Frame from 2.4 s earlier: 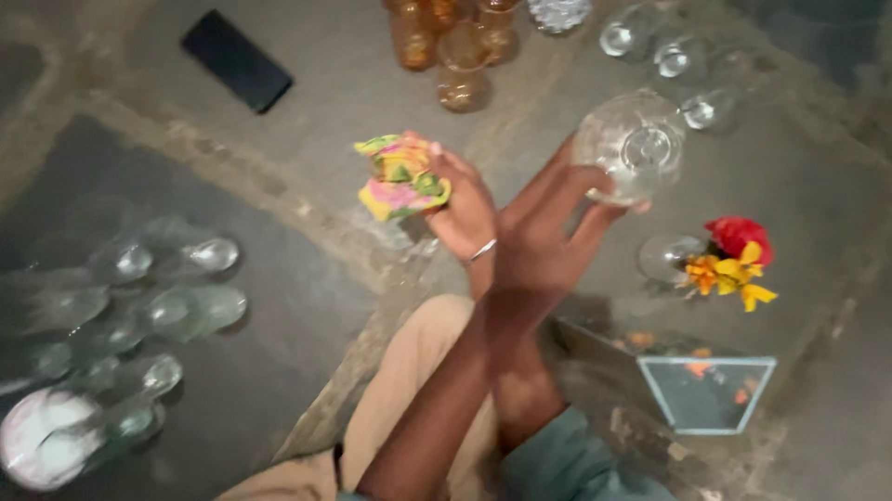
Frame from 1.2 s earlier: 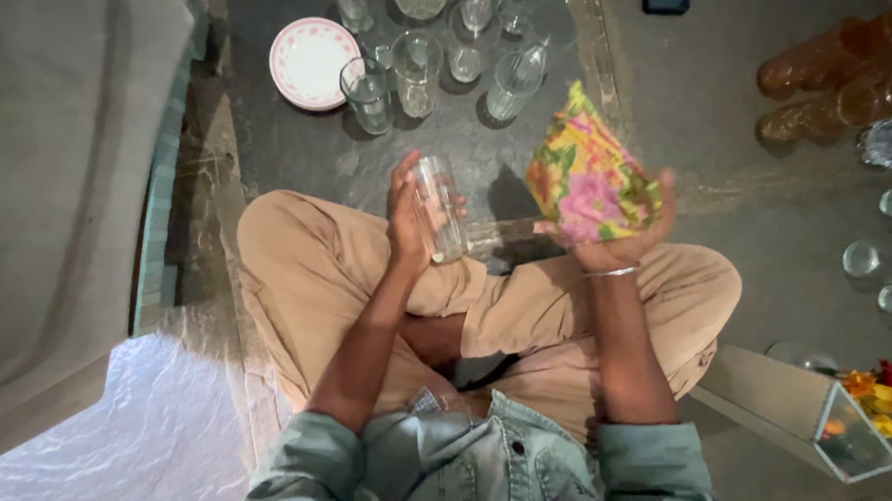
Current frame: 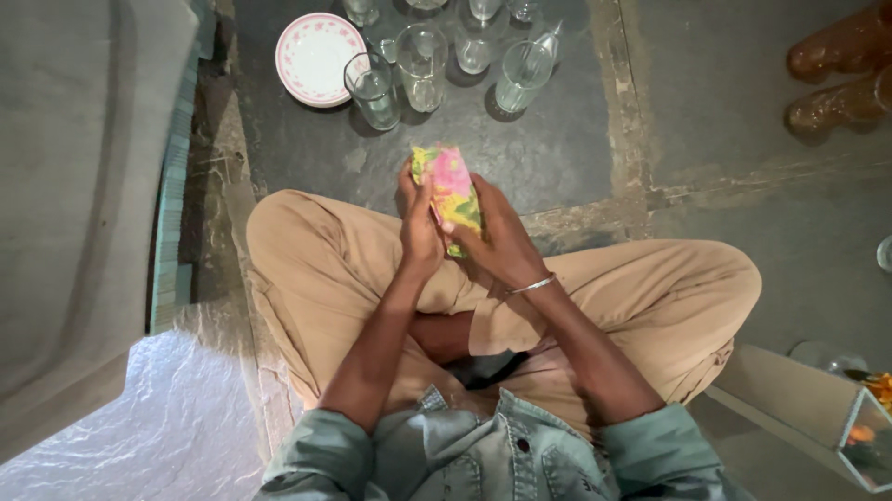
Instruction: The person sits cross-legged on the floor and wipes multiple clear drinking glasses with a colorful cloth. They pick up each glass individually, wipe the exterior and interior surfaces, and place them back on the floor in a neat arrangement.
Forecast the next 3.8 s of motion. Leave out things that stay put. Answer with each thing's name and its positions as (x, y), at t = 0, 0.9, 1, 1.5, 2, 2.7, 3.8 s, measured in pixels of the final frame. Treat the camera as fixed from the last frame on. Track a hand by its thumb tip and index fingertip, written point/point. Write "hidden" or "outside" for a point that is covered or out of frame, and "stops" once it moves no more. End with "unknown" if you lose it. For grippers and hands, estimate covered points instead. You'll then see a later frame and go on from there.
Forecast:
clear drinking glass: (446, 202) (420, 193) (421, 192) (437, 198) (462, 193) (474, 222) (499, 237)
colorful floral cloth: (449, 192) (422, 180) (426, 182) (439, 195) (467, 193) (478, 226) (515, 208)
left hand: (420, 177)/(419, 155) (380, 171)/(392, 158) (379, 171)/(389, 158) (400, 170)/(403, 151) (422, 185)/(433, 173) (449, 188)/(447, 185) (510, 242)/(506, 232)
right hand: (452, 225)/(471, 174) (483, 216)/(467, 200) (488, 226)/(462, 210) (496, 197)/(492, 180) (436, 226)/(467, 165) (470, 237)/(454, 195) (489, 254)/(479, 185)

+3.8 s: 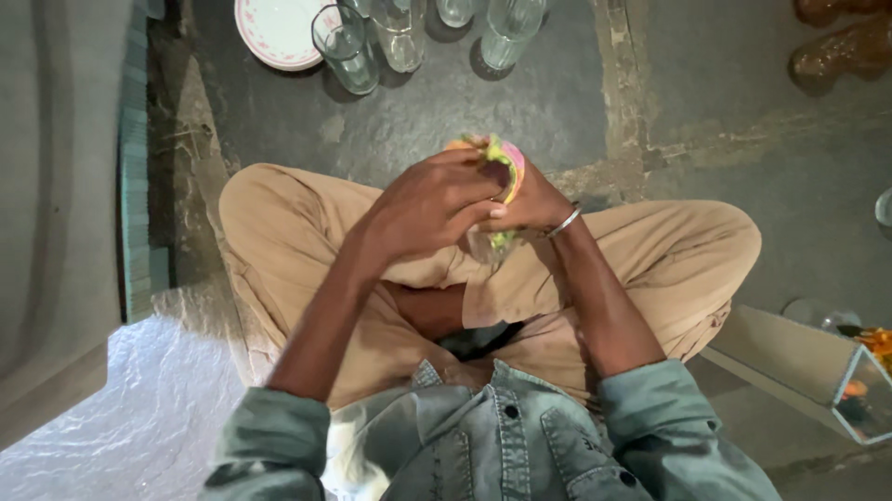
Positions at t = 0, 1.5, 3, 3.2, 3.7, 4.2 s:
clear drinking glass: (486, 206) (480, 170) (522, 93) (506, 79) (549, 120) (560, 171)
colorful floral cloth: (502, 174) (497, 159) (477, 123) (501, 143) (517, 129) (583, 122)
left hand: (498, 210)/(493, 200) (444, 143)/(457, 151) (469, 154)/(483, 126) (478, 138)/(484, 106) (517, 173)/(524, 143) (477, 177)/(508, 162)
right hand: (477, 225)/(462, 152) (503, 211)/(498, 194) (544, 89)/(496, 83) (540, 116)/(490, 111) (635, 126)/(525, 98) (695, 93)/(620, 90)

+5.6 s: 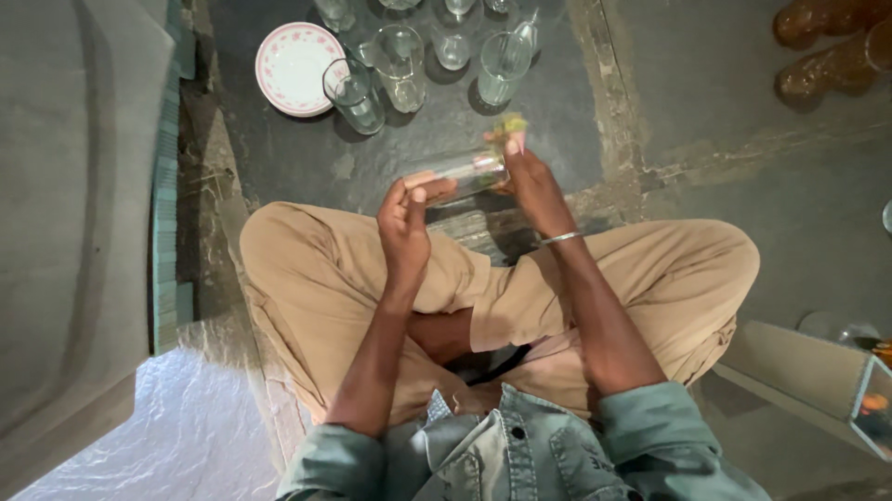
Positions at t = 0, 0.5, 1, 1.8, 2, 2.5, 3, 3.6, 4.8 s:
clear drinking glass: (457, 177) (471, 179) (464, 182) (479, 213) (482, 212) (525, 165) (532, 153) (534, 150) (473, 182)
colorful floral cloth: (505, 142) (467, 138) (459, 171) (484, 221) (472, 208) (517, 180) (522, 162) (519, 157) (477, 189)
left hand: (418, 187)/(429, 177) (425, 191)/(434, 178) (424, 194)/(433, 183) (445, 189)/(455, 194) (448, 180)/(455, 185) (453, 205)/(453, 175) (483, 218)/(479, 206) (503, 224)/(488, 211) (467, 208)/(458, 179)
right hand: (514, 143)/(495, 159) (455, 194)/(457, 140) (487, 206)/(461, 156) (471, 245)/(465, 234) (467, 241)/(471, 220) (516, 199)/(497, 161) (509, 169)/(497, 141) (503, 163)/(493, 159) (460, 218)/(459, 190)

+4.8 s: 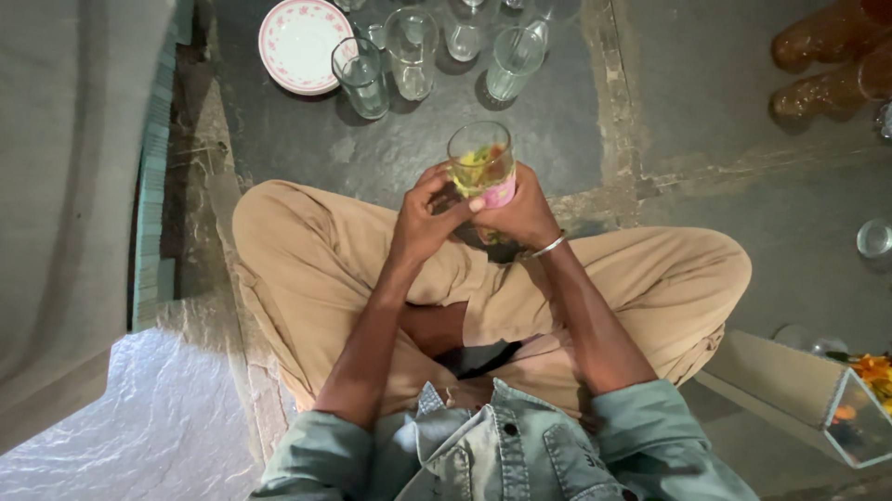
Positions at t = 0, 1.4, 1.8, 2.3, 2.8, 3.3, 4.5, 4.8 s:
clear drinking glass: (484, 174) (483, 222) (485, 218) (489, 208) (488, 222) (478, 208) (453, 186) (468, 172)
colorful floral cloth: (488, 181) (491, 232) (487, 221) (475, 200) (496, 228) (458, 201) (469, 182) (502, 144)
left hand: (475, 200)/(468, 169) (443, 201)/(453, 196) (452, 199)/(453, 197) (452, 181)/(458, 178) (454, 194)/(461, 198) (439, 174)/(442, 190) (397, 165)/(423, 169) (416, 175)/(435, 166)
right hand: (468, 209)/(469, 180) (481, 242)/(458, 228) (471, 245)/(466, 230) (461, 235)/(471, 206) (483, 244)/(466, 232) (458, 225)/(475, 190) (457, 204)/(477, 149) (471, 171)/(503, 126)

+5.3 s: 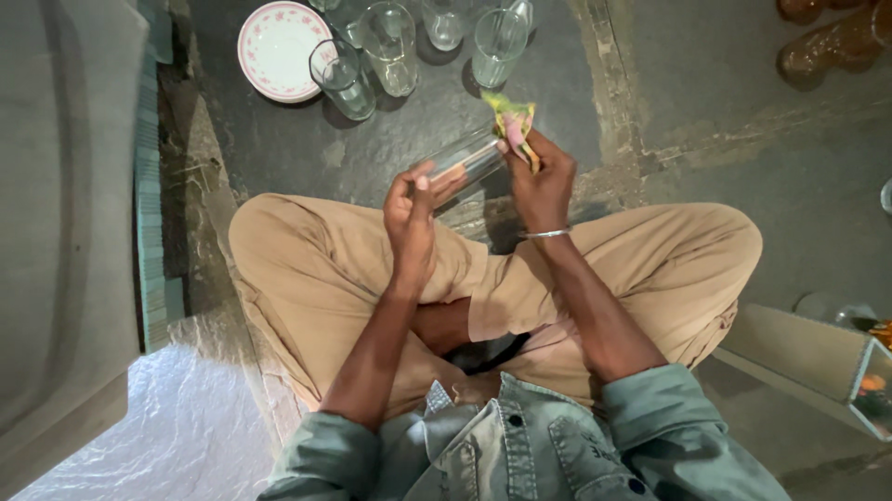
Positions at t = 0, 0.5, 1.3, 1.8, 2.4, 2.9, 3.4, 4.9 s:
clear drinking glass: (464, 161) (459, 164) (491, 148) (494, 164) (472, 176) (468, 165) (462, 173) (469, 180)
colorful floral cloth: (513, 128) (518, 133) (492, 179) (528, 126) (510, 140) (603, 128) (485, 156) (472, 162)
left hand: (421, 178)/(431, 166) (416, 174)/(426, 165) (469, 181)/(464, 165) (450, 183)/(456, 176) (427, 185)/(439, 181) (406, 177)/(423, 169) (395, 179)/(412, 169) (466, 187)/(452, 163)
right hand: (501, 143)/(504, 134) (502, 150)/(511, 142) (531, 157)/(480, 154) (562, 127)/(521, 123) (519, 151)/(519, 137) (622, 113)/(598, 112) (507, 185)/(504, 161) (504, 159)/(475, 163)

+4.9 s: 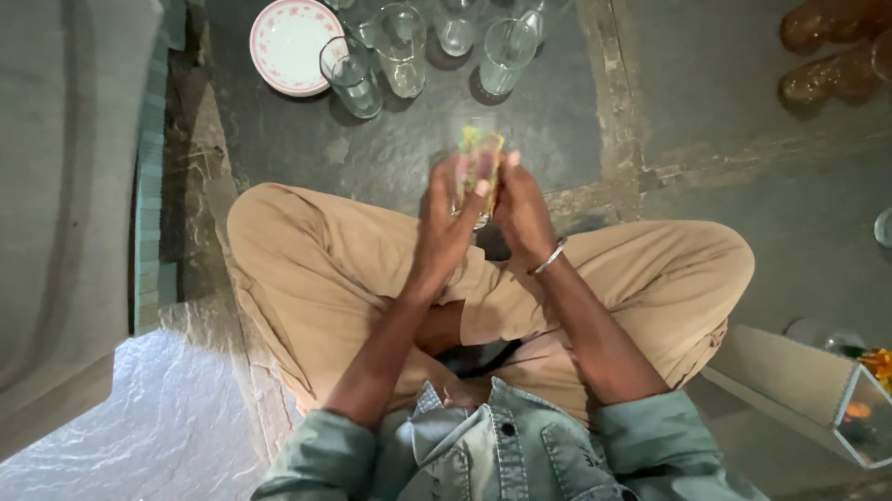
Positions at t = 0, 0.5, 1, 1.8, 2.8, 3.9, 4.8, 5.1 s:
clear drinking glass: (474, 178) (426, 163) (462, 169) (465, 161) (428, 169) (438, 198) (462, 181) (479, 199)
colorful floral cloth: (478, 160) (456, 155) (479, 123) (457, 169) (434, 186) (437, 160) (480, 181) (484, 152)
left hand: (472, 184)/(458, 160) (409, 168)/(443, 161) (444, 182)/(464, 184) (452, 179)/(465, 168) (401, 165)/(443, 152) (419, 170)/(440, 171) (431, 176)/(463, 156) (472, 188)/(474, 158)
right hand: (510, 158)/(481, 161) (473, 195)/(478, 146) (455, 204)/(486, 129) (431, 239)/(460, 168) (429, 257)/(442, 178) (442, 235)/(447, 162) (433, 242)/(451, 172) (507, 169)/(498, 133)

